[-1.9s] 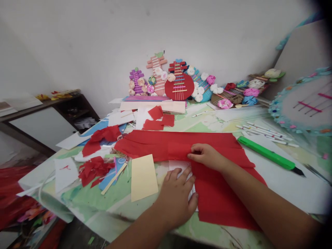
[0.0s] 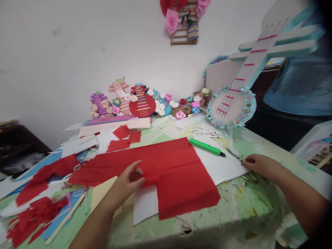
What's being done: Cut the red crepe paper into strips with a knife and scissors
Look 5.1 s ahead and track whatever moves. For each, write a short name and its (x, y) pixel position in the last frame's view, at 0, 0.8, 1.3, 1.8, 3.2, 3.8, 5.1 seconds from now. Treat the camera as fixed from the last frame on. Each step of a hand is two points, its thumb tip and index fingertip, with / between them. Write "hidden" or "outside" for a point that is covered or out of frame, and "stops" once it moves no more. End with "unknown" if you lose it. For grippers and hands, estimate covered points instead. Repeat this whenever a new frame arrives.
large red crepe paper sheet: (163, 168) (160, 168) (163, 168) (158, 167) (152, 168) (151, 167) (155, 172)
gold-handled scissors: (244, 163) hidden hidden (161, 163) (123, 166) (125, 164) (134, 170)
left hand: (144, 176)/(142, 161) (144, 202)/(149, 199) (146, 207)/(150, 206) (142, 203)/(150, 198) (141, 203)/(148, 210) (139, 202)/(148, 203) (146, 212)/(151, 209)

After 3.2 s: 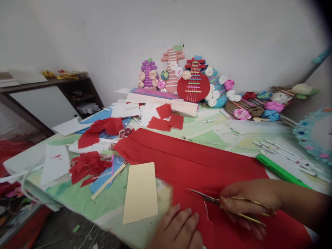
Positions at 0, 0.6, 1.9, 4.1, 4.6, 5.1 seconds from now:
large red crepe paper sheet: (207, 180) (206, 178) (204, 183) (202, 184) (202, 181) (211, 175)
gold-handled scissors: (222, 203) (221, 202) (220, 207) (213, 208) (216, 196) (229, 195)
left hand: (195, 232)/(194, 238) (194, 231)/(195, 227) (194, 242)/(195, 234) unknown
right hand: (218, 202)/(236, 222) (216, 208)/(238, 221) (222, 220)/(232, 222) (207, 220)/(224, 225) (210, 206)/(222, 217) (228, 204)/(235, 208)

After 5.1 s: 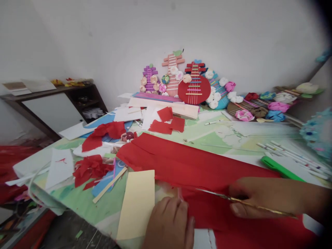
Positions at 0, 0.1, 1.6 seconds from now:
large red crepe paper sheet: (213, 178) (212, 179) (209, 188)
left hand: (185, 217)/(188, 207) (177, 205)/(180, 196) (184, 201)/(172, 178)

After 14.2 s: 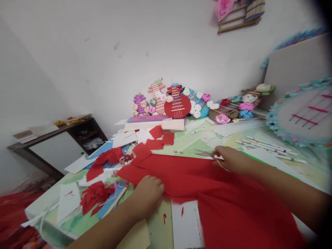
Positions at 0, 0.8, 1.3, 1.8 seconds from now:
large red crepe paper sheet: hidden (203, 177) (213, 159) (212, 132)
gold-handled scissors: hidden (191, 144) (212, 123) (206, 90)
left hand: (159, 194)/(159, 196) (154, 198)/(155, 199) (161, 183)/(160, 173) (181, 181)/(179, 166)

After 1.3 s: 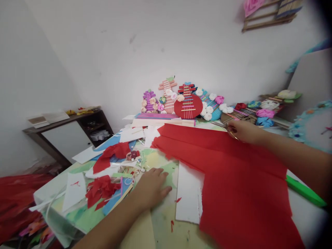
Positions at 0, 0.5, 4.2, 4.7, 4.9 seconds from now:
large red crepe paper sheet: (223, 166) (227, 138) (179, 176) (170, 184) (169, 182)
gold-handled scissors: (228, 128) (228, 91) hidden (198, 190) (202, 197)
left hand: (169, 186)/(168, 174) (192, 187)/(189, 170) (118, 139)/(116, 137) unknown
right hand: (225, 133)/(223, 130) (231, 96)/(232, 97) unknown

